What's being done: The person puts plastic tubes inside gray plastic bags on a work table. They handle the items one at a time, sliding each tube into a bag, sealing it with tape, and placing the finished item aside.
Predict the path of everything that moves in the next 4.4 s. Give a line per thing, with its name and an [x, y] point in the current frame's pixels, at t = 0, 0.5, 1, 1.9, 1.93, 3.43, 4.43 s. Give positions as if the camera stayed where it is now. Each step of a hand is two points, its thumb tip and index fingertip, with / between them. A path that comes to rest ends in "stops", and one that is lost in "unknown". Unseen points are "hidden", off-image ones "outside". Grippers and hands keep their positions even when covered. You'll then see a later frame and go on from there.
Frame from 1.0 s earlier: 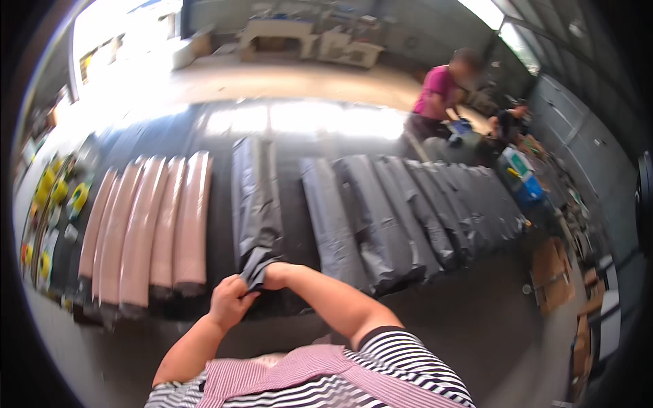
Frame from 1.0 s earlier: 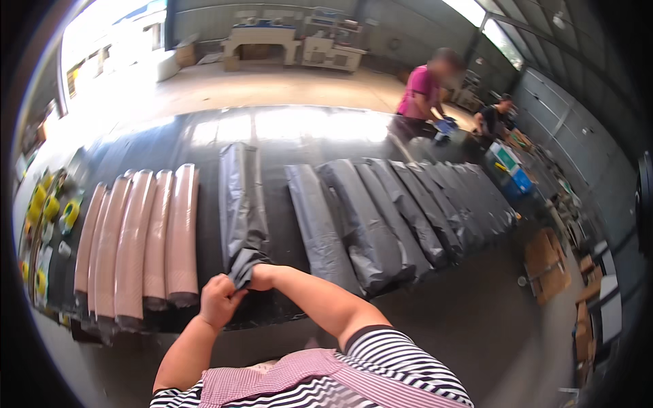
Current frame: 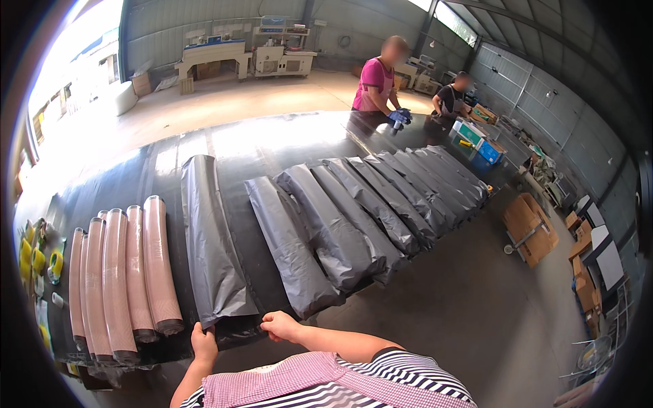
gray plastic bag with tube inside: [212, 245] [215, 257] [214, 267] [212, 257] [212, 257] [206, 276] [211, 274]
left hand: [211, 325]/[209, 329] [218, 345]/[208, 334] [270, 343]/[267, 335] [194, 324]/[194, 312] [193, 322]/[193, 309] [216, 309]/[216, 301] [209, 287]/[202, 282]
right hand: [258, 325]/[261, 329] [267, 342]/[275, 345] [273, 338]/[268, 341] [275, 303]/[269, 291] [275, 302]/[270, 289] [260, 298]/[257, 297] [243, 270]/[250, 265]

